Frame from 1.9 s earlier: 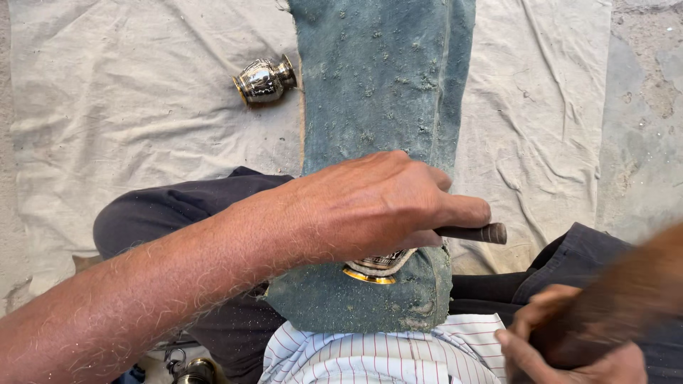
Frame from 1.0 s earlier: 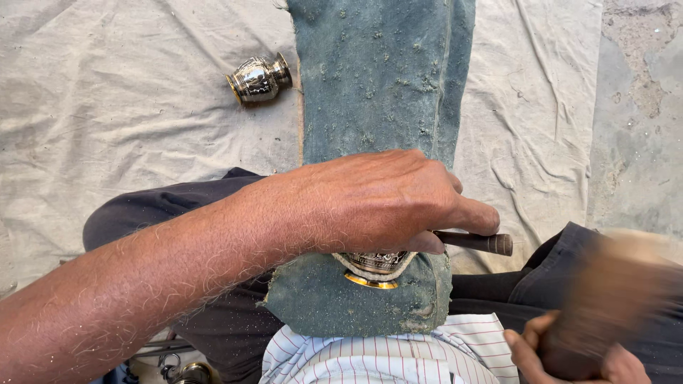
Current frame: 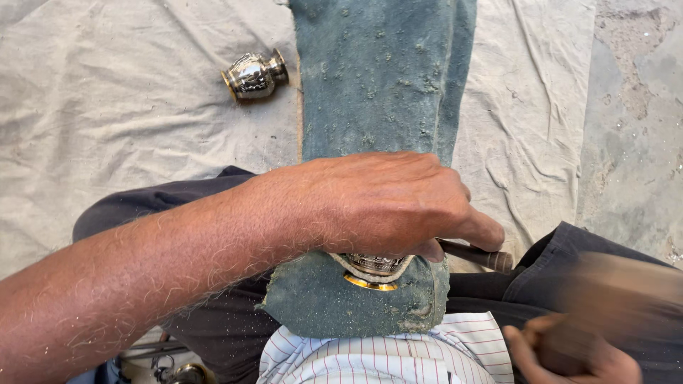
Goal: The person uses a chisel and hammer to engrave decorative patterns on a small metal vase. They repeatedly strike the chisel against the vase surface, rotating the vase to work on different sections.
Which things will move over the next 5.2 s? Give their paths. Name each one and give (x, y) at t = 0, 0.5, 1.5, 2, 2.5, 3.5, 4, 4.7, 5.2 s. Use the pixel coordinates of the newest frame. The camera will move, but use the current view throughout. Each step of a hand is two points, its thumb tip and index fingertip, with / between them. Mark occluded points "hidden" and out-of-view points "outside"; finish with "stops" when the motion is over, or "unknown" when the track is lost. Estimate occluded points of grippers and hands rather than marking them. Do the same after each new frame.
dark metal chisel: (472, 254) (472, 258) (472, 264) (484, 226) (421, 211) (427, 217) (421, 216) (420, 207) (416, 202)
wooden mallet stick: (603, 315) (602, 367) (522, 322) (497, 290) (608, 267) (676, 254) (567, 187) (650, 197) (565, 149)
left hand: (437, 268)/(495, 249) (439, 266)/(502, 250) (437, 266)/(499, 262) (458, 249)/(517, 229) (407, 243)/(436, 189) (411, 249)/(442, 195) (412, 244)/(437, 191) (409, 238)/(434, 180) (407, 233)/(430, 175)
right hand: (519, 332)/(543, 329) (527, 328)/(535, 346) (500, 360)/(522, 339) (469, 338)/(486, 324) (543, 302)/(555, 271) (622, 247)/(638, 221) (616, 237)/(617, 211) (566, 214)/(585, 180) (584, 222)/(588, 196)

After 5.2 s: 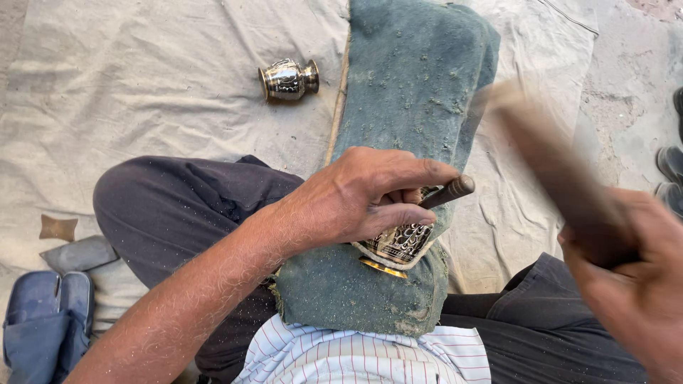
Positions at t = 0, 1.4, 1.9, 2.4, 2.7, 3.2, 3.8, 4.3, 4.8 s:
dark metal chisel: (443, 195) (435, 192) (432, 192) (415, 171) (424, 180) (427, 188) (429, 205) (424, 200) (420, 190)
wooden mallet stick: (566, 181) (624, 170) (650, 170) (623, 111) (647, 90) (631, 165) (577, 203) (586, 194) (582, 197)
left hand: (430, 222)/(460, 172) (422, 222)/(447, 170) (420, 221)/(444, 169) (418, 204)/(419, 161) (425, 211)/(428, 165) (416, 223)/(436, 170) (418, 231)/(441, 187) (413, 225)/(432, 185) (412, 228)/(425, 174)
right hand: (576, 247)/(581, 225) (599, 246)/(607, 243) (602, 248)/(611, 246) (616, 219)/(627, 219) (622, 199)/(634, 200) (611, 254)/(615, 247) (624, 236)/(631, 227) (600, 243)/(603, 221) (616, 251)/(619, 239)

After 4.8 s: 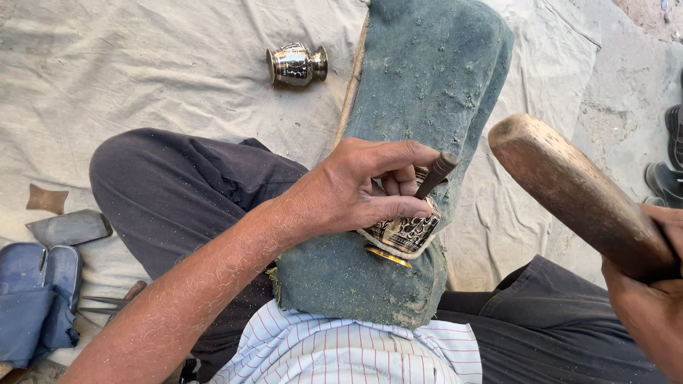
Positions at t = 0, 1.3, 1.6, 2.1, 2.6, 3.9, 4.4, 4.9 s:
dark metal chisel: (432, 179) (437, 205) (437, 212) (437, 223) (359, 148) (459, 200) (458, 208) (468, 221)
wooden mallet stick: (585, 201) (568, 221) (669, 270) (663, 274) (538, 334) (536, 181) (576, 258) (574, 267)
left hand: (421, 216)/(437, 163) (424, 236)/(454, 188) (422, 240)/(459, 196) (421, 244)/(451, 217) (367, 185)/(370, 145) (454, 221)/(461, 185) (447, 231)/(472, 192) (447, 237)/(484, 210)
right hand: (615, 254)/(618, 243) (586, 272)/(599, 245) (610, 275)/(609, 250) (584, 287)/(602, 256) (444, 298)/(473, 286) (549, 218)/(546, 197) (537, 253)/(549, 244) (530, 267)/(542, 258)

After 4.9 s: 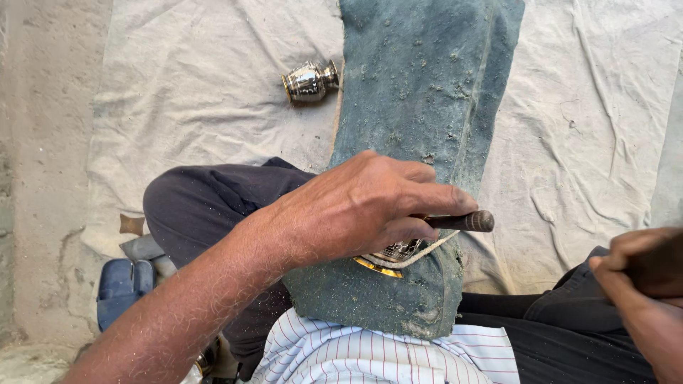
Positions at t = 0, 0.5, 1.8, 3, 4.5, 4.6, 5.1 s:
dark metal chisel: (454, 222) (444, 203) (448, 238) (453, 253) (457, 223) (459, 228) (458, 242)
wooden mallet stick: (656, 267) (583, 222) (644, 312) outside outside outside (609, 309)
left hand: (430, 240)/(472, 208) (432, 229)/(467, 193) (424, 260)/(474, 220) (420, 269)/(476, 244) (438, 252)/(475, 213) (437, 254)/(482, 212) (432, 260)/(476, 229)
right hand: (592, 268)/(607, 256) (575, 274)/(587, 257) (616, 366)/(658, 343) (625, 378)/(678, 365) (634, 348)/(674, 358) (632, 359)/(673, 372) (614, 374)/(647, 364)

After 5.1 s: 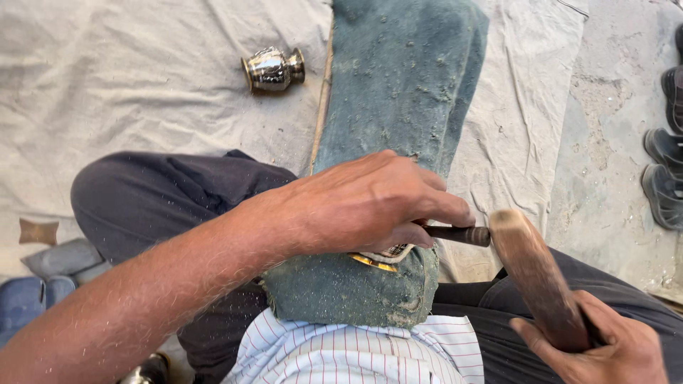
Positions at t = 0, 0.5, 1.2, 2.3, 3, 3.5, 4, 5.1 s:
dark metal chisel: (452, 234) (469, 207) (467, 222) (346, 189) (326, 192) (335, 200) (337, 201) (456, 265)
wooden mallet stick: (539, 283) (597, 306) (600, 296) (465, 202) (433, 207) (439, 206) (460, 205) (535, 316)
engraved metal vase with gold base: (384, 253) (384, 253) (384, 253) (388, 218) (388, 223) (388, 222) (388, 223) (382, 261)
left hand: (428, 251)/(470, 221) (443, 231)/(493, 192) (437, 241)/(485, 212) (349, 215)/(347, 172) (340, 216)/(337, 184) (347, 225)/(344, 193) (347, 228)/(344, 193) (432, 269)/(474, 256)
right hand: (543, 334)/(566, 323) (519, 327)/(549, 294) (529, 323)/(546, 319) (427, 260)/(424, 218) (407, 265)/(407, 229) (409, 271)/(411, 226) (423, 264)/(424, 222) (462, 340)/(487, 327)

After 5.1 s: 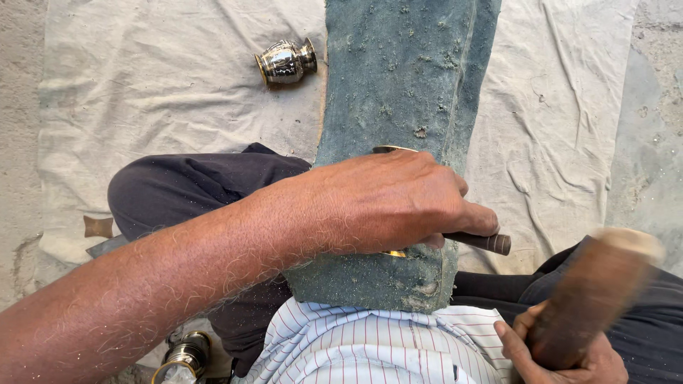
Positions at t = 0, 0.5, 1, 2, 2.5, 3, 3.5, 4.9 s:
dark metal chisel: (472, 240) (474, 239) (473, 230) (471, 221) (470, 221) (467, 225) (463, 226) (266, 135)
wooden mallet stick: (587, 302) (614, 316) (625, 321) (647, 312) (648, 301) (576, 286) (639, 293) (499, 186)
left hand: (445, 245)/(492, 229) (440, 249)/(487, 229) (442, 245)/(498, 218) (444, 240)/(504, 211) (438, 242)/(499, 208) (433, 244)/(486, 210) (430, 246)/(481, 218) (282, 172)/(270, 136)
right hand: (499, 328)/(529, 314) (509, 327)/(536, 321) (526, 321)/(545, 323) (542, 319)/(564, 310) (541, 324)/(565, 313) (542, 322)/(568, 312) (537, 319)/(564, 310) (459, 218)/(465, 206)

